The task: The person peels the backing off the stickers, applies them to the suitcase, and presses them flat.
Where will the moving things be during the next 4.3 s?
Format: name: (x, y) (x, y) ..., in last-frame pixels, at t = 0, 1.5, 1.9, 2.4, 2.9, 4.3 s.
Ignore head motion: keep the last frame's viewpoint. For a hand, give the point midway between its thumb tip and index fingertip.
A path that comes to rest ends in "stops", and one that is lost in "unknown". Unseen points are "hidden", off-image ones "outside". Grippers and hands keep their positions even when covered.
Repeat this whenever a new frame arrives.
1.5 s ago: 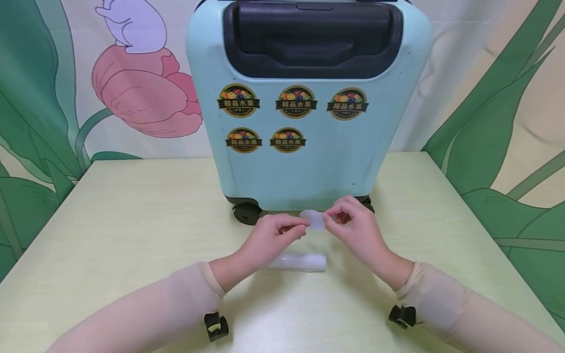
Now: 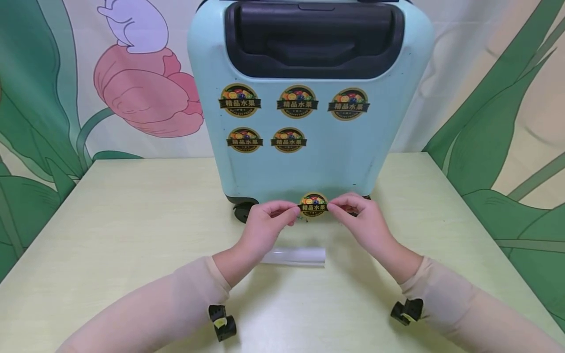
round black and gold fruit sticker: (313, 205) (337, 159) (340, 147) (337, 142) stops
left hand: (299, 208) (316, 99) (319, 117) (315, 118) unknown
right hand: (324, 204) (349, 164) (350, 154) (349, 149) stops

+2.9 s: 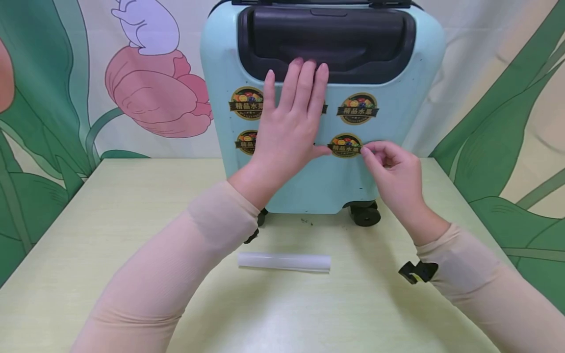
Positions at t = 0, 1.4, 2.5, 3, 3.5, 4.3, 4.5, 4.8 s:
right hand: (356, 154) (356, 153) (320, 177) (323, 177) (340, 176) (321, 172) (331, 170) (339, 170)

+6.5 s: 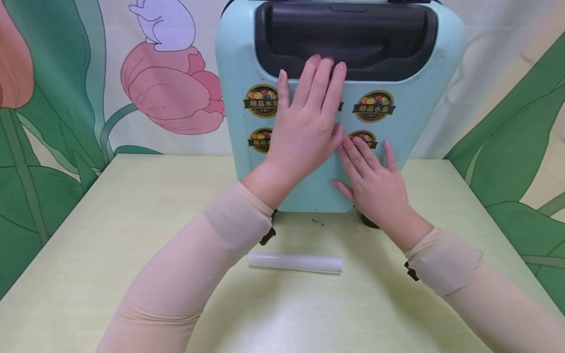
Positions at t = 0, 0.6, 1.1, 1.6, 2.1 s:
right hand: (332, 164) (343, 161) (351, 155) (331, 169) (333, 174)

